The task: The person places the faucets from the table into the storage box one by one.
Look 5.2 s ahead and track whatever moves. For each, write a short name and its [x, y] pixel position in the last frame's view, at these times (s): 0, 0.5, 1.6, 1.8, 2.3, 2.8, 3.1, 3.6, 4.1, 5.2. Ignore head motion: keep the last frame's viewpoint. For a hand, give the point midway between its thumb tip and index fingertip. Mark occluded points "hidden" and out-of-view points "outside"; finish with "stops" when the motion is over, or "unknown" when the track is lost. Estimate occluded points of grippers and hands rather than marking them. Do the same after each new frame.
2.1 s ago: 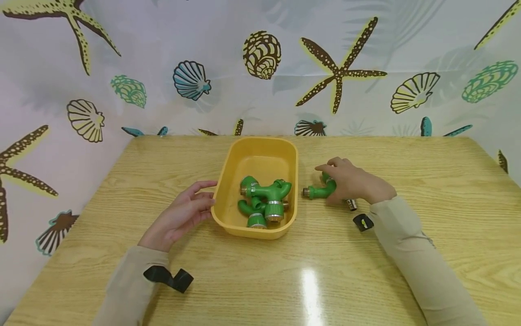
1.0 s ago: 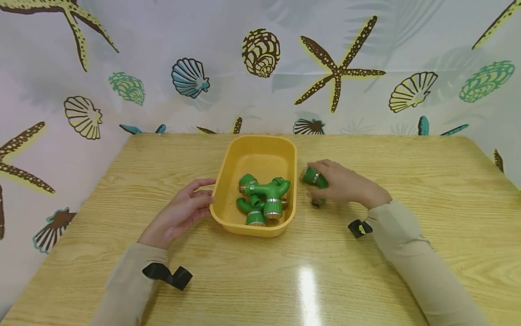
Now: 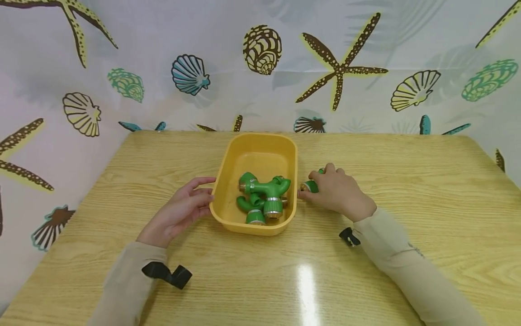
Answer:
green faucet with silver knob: [313, 184] [314, 181] [316, 185] [315, 184] [316, 186] [317, 185] [320, 183] [322, 181] [325, 176] [328, 173]
right hand: [304, 185] [306, 188] [306, 191] [307, 192] [309, 195] [311, 195] [313, 193] [315, 191] [318, 189] [321, 187]

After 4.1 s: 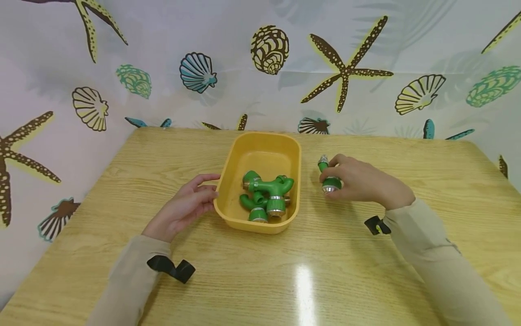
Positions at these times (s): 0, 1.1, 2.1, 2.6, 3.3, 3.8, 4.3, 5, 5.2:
green faucet with silver knob: [329, 177] [332, 173] [341, 166] [341, 165] [339, 164] [332, 164] [327, 161] [318, 154] [312, 153]
right hand: [322, 189] [325, 187] [333, 179] [332, 180] [330, 178] [323, 177] [320, 176] [312, 169] [306, 168]

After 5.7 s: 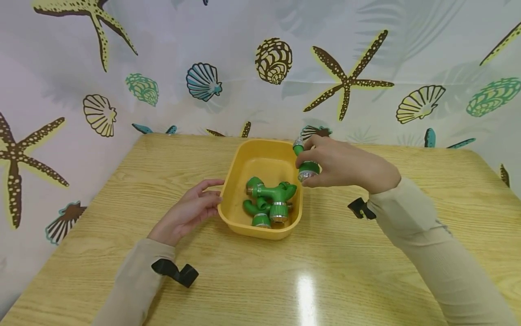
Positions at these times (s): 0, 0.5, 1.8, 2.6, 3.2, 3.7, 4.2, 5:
green faucet with silver knob: [305, 162] [295, 164] [272, 163] [262, 160] [260, 161] [260, 166] [263, 173] [264, 178]
right hand: [300, 176] [292, 178] [271, 177] [265, 173] [261, 174] [259, 178] stops

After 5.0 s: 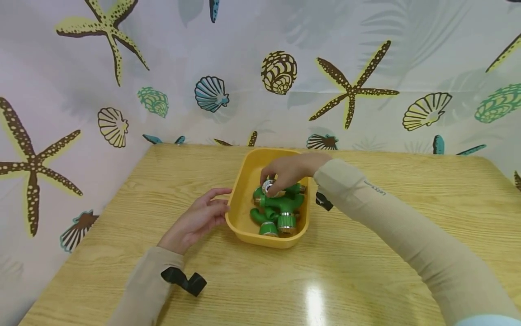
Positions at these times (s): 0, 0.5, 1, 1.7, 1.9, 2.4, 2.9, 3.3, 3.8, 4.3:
green faucet with silver knob: [270, 186] [281, 187] [281, 187] [281, 187] [281, 187] [280, 189] [279, 188] [265, 182] [229, 169] hidden
yellow plastic storage box: [269, 197] [269, 197] [269, 197] [269, 197] [269, 197] [269, 199] [268, 197] [254, 191] [219, 177] hidden
left hand: [233, 197] [234, 197] [234, 197] [234, 197] [234, 197] [233, 199] [232, 198] [219, 191] [190, 180] unknown
right hand: [266, 189] [278, 175] [306, 156] [353, 162] [358, 167] [362, 173] [366, 173] [370, 178] [377, 181] unknown

